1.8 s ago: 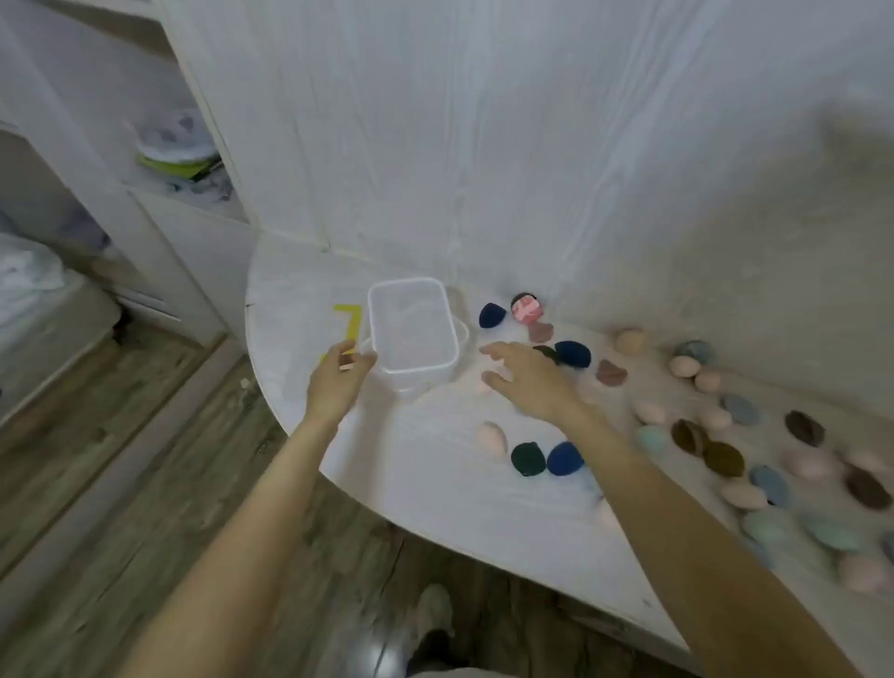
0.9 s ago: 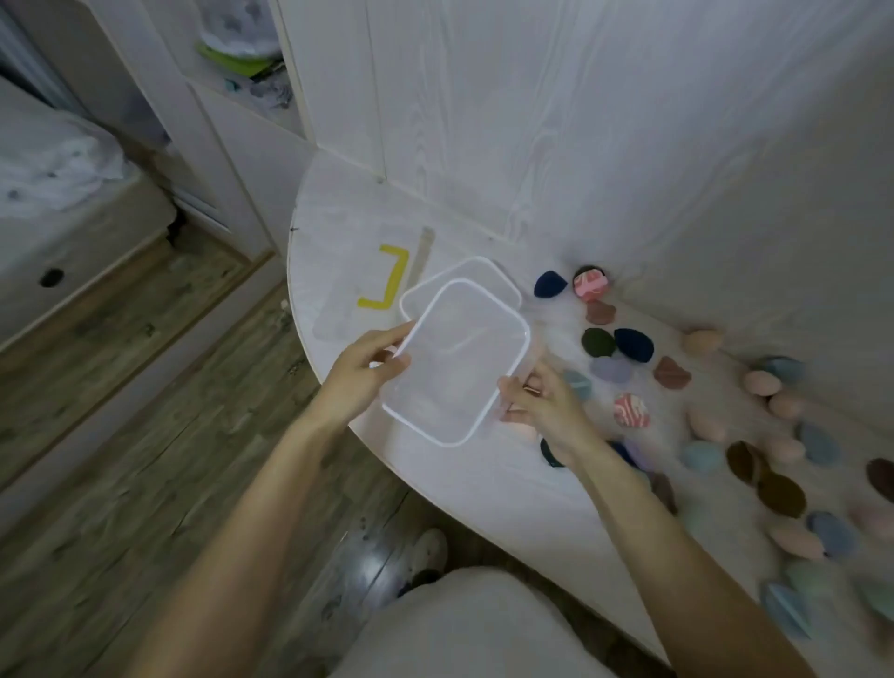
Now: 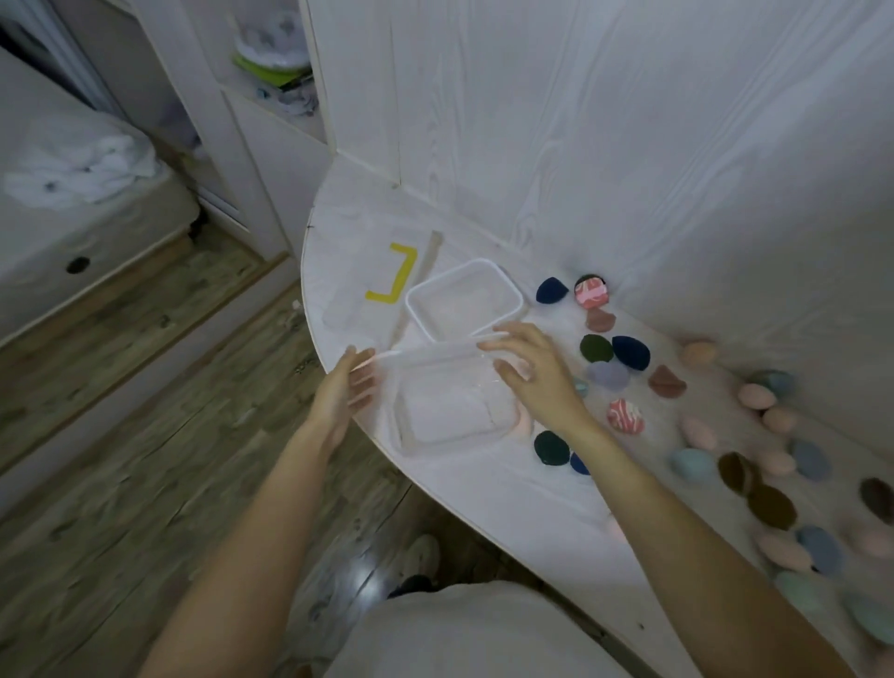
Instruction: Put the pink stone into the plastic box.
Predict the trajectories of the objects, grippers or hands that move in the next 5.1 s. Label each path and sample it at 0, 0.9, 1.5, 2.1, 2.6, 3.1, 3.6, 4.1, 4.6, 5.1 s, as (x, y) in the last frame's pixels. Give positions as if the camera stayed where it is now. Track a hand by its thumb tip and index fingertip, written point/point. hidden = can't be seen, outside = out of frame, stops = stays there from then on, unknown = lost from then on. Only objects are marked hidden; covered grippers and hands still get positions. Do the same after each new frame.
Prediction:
clear plastic box with white-rimmed hinged lid: (447, 398) (449, 357) (449, 360) (449, 360) (449, 360) (449, 360) (449, 353) (468, 366) stops
pale pink egg-shaped sponge: (522, 422) (522, 422) (522, 428) (436, 356) (409, 398) hidden hidden hidden hidden hidden
pale pink egg-shaped sponge: (527, 357) (527, 357) (527, 357) (536, 360) (529, 379) (447, 387) (453, 402) (472, 418) stops
pale pink egg-shaped sponge: (617, 528) (617, 528) (617, 528) (617, 528) (617, 528) (617, 528) (617, 528) (629, 519) (501, 395) (490, 406)
left hand: (357, 347)/(381, 353) (393, 375)/(387, 350) (508, 424)/(534, 403) (448, 360)/(449, 325) (398, 388)/(416, 394) (410, 417)/(420, 397) (428, 428)/(440, 402) (449, 445)/(459, 417) (463, 441)/(458, 416) (467, 429)/(459, 419)
right hand: (497, 362)/(479, 347) (475, 307)/(483, 257) (574, 386)/(566, 368) (539, 366)/(537, 341) (518, 388)/(535, 370) (449, 390)/(445, 374) (468, 393)/(467, 390) (621, 509)/(640, 520) (497, 399)/(508, 386) (495, 391)/(508, 399)

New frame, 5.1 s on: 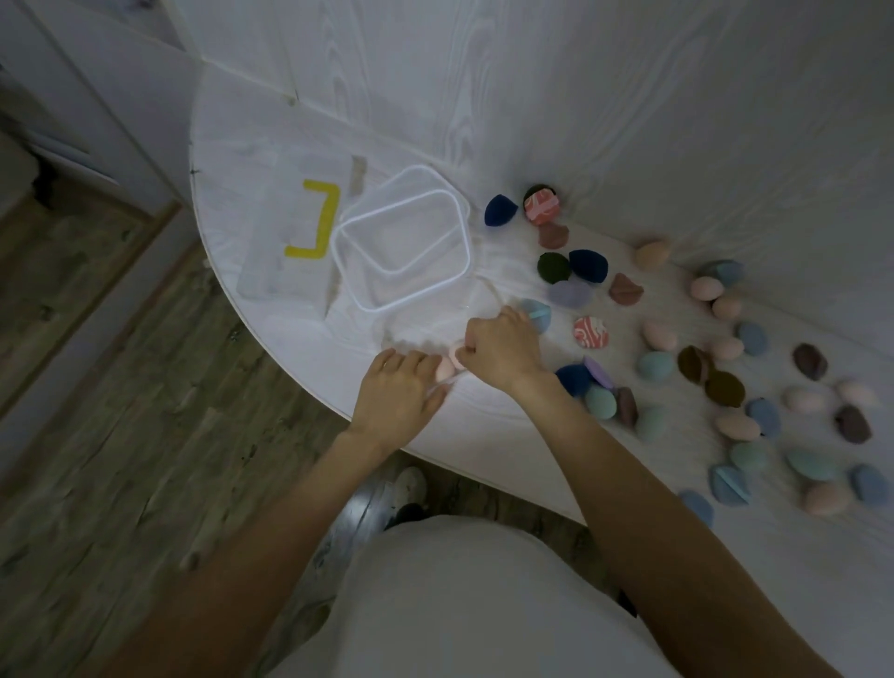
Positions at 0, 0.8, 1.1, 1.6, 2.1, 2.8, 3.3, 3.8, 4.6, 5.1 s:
pale pink egg-shaped sponge: (443, 369) hidden hidden (422, 376) stops
pale pink egg-shaped sponge: (460, 355) hidden hidden (447, 371) stops
pale pink egg-shaped sponge: (659, 334) (659, 334) (659, 334) (664, 330) (507, 313) (494, 344) (495, 364) (488, 366) (477, 367) (477, 367)
pale pink egg-shaped sponge: (707, 288) (707, 288) (707, 288) (708, 289) (665, 328) (592, 326) (507, 322) (480, 344) (486, 341) (482, 335)
left hand: (441, 386)/(430, 374) (551, 360)/(558, 342) (646, 329)/(655, 307) (668, 337)/(673, 314) (522, 324)/(519, 294) (508, 351)/(493, 328) (486, 388)/(494, 362) (488, 387)/(490, 364) (507, 380)/(486, 335) (671, 366)/(681, 345)
right hand: (463, 339)/(478, 344) (575, 357)/(579, 366) (725, 349)/(718, 367) (725, 296)/(722, 273) (654, 336)/(681, 324) (588, 342)/(600, 314) (511, 334)/(514, 305) (495, 334)/(481, 341) (501, 328)/(477, 310) (741, 414)/(734, 397)

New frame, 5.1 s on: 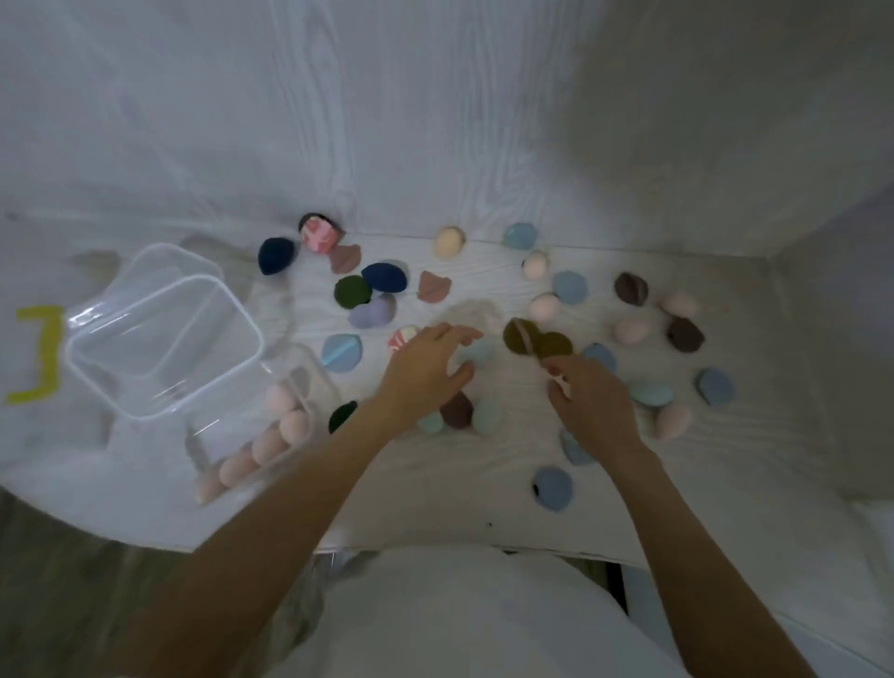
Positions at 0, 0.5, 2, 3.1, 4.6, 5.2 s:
pale pink egg-shaped sponge: (543, 306) (544, 300) (262, 413) hidden hidden (257, 419)
pale peach egg-shaped sponge: (572, 379) (569, 375) (276, 365) (243, 433) (226, 437) (230, 435)
left hand: (468, 362)/(474, 335) (539, 309)/(536, 274) (257, 420)/(253, 402) (235, 475)/(220, 459) (174, 488)/(152, 461) (204, 457)/(194, 420)
right hand: (553, 381)/(546, 365) (578, 401)/(582, 378) (278, 380)/(265, 359) (224, 443)/(218, 433) (231, 439)/(217, 429) (237, 431)/(231, 425)

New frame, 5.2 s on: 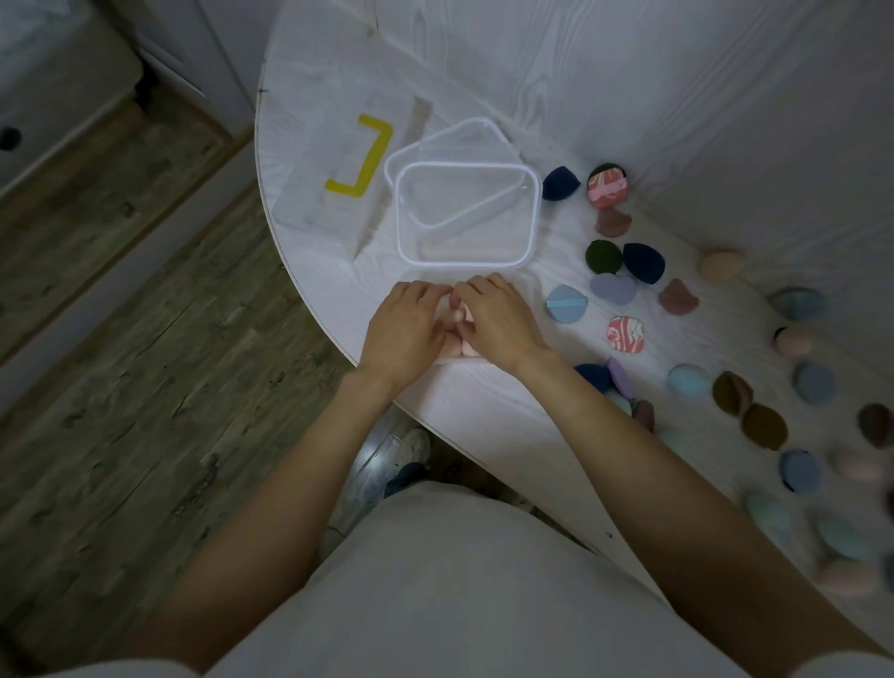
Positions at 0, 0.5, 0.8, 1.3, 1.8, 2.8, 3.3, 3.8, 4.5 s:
pale pink egg-shaped sponge: hidden hidden hidden hidden hidden (833, 344) (713, 365) (426, 295) hidden
pale pink egg-shaped sponge: hidden hidden hidden hidden hidden outside (785, 426) (565, 329) (506, 300)
left hand: (439, 321)/(445, 286) (438, 320)/(443, 284) (451, 310)/(451, 291) (457, 314)/(460, 309) (451, 309)/(459, 289) (819, 346)/(784, 335) (681, 381)/(690, 343) (400, 306)/(432, 283) (432, 322)/(419, 332)
right hand: (463, 315)/(459, 307) (469, 315)/(461, 291) (482, 315)/(468, 288) (479, 315)/(481, 299) (487, 305)/(481, 280) (871, 495)/(860, 445) (733, 427)/(752, 395) (542, 348)/(559, 315) (498, 317)/(503, 286)

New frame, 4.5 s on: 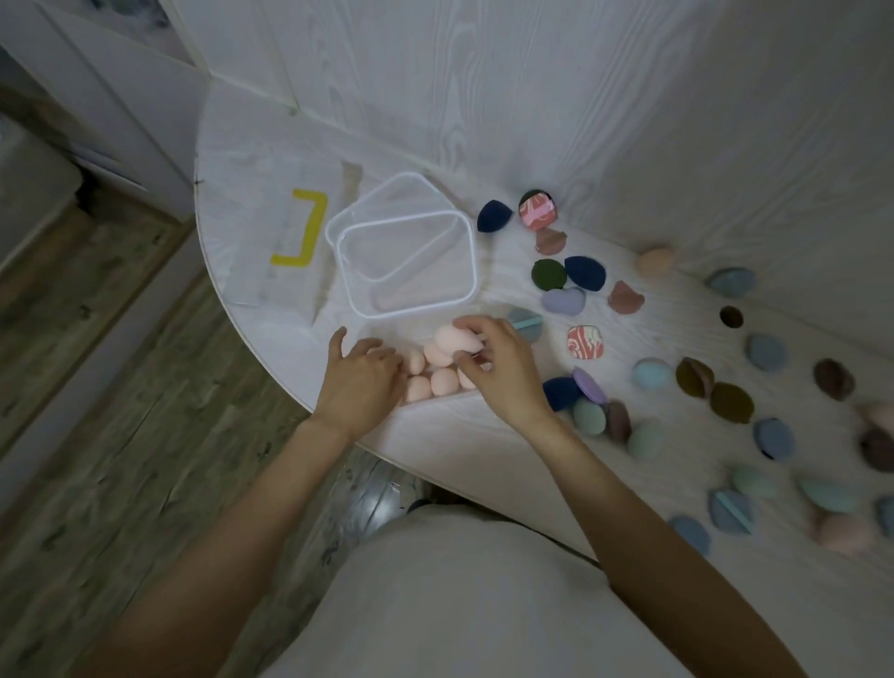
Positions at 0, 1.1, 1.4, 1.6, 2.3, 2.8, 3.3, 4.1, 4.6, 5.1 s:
pale pink egg-shaped sponge: (458, 340) (383, 345) (414, 337) (439, 330) stops
pale pink egg-shaped sponge: (881, 415) (881, 415) (881, 415) (881, 415) (881, 415) (871, 409) (489, 358) (424, 337) hidden hidden
pale pink egg-shaped sponge: (844, 533) (844, 533) (844, 533) (844, 533) (877, 542) outside (637, 375) (536, 335) (478, 311) (441, 335)
left hand: (398, 371)/(388, 382) (402, 412)/(402, 361) (430, 374)/(431, 355) (572, 375)/(577, 357) (886, 433)/outside (876, 418)/(892, 401) (503, 368)/(487, 343) (410, 353)/(418, 340) (417, 360)/(428, 343) (423, 369)/(438, 334)
right hand: (457, 354)/(457, 324) (400, 344)/(400, 349) (493, 341)/(482, 326) (643, 378)/(628, 370) (867, 556)/(881, 536) outside (638, 388)/(638, 361) (540, 342)/(539, 317) (480, 324)/(472, 296) (450, 339)/(446, 337)

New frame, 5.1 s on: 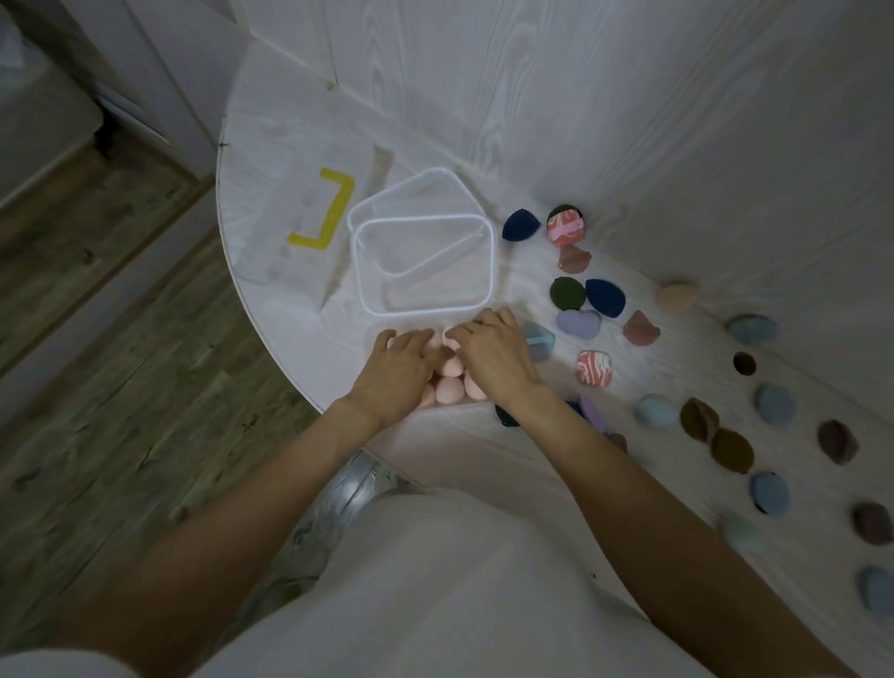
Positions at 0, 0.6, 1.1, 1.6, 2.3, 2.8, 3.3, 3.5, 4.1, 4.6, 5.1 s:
clear plastic box with white-rimmed hinged lid: (430, 343) (430, 343) (442, 332) (447, 335) (445, 342) (446, 346) (451, 345) stops
pale pink egg-shaped sponge: (451, 340) hidden hidden hidden hidden hidden hidden hidden hidden hidden (469, 343)
light orange egg-shaped sponge: (677, 295) (677, 295) (675, 297) (569, 323) (497, 326) (494, 356) (487, 352) (480, 350) (496, 348) stops
left hand: (429, 372)/(449, 339) (471, 379)/(463, 338) (538, 399)/(528, 320) (505, 379)/(497, 344) (490, 383)/(474, 345) (483, 387)/(475, 337) (479, 386)/(468, 347) (477, 384)/(466, 349) (483, 382)/(498, 332) (482, 383)/(488, 343) (386, 258)/(373, 241)
right hand: (460, 346)/(456, 342) (499, 349)/(498, 335) (684, 328)/(681, 288) (570, 337)/(588, 306) (501, 377)/(499, 349) (505, 351)/(493, 347) (511, 352)/(511, 358) (505, 346)/(505, 359) (521, 366)/(514, 358) (510, 364)/(506, 365) (520, 233)/(534, 218)

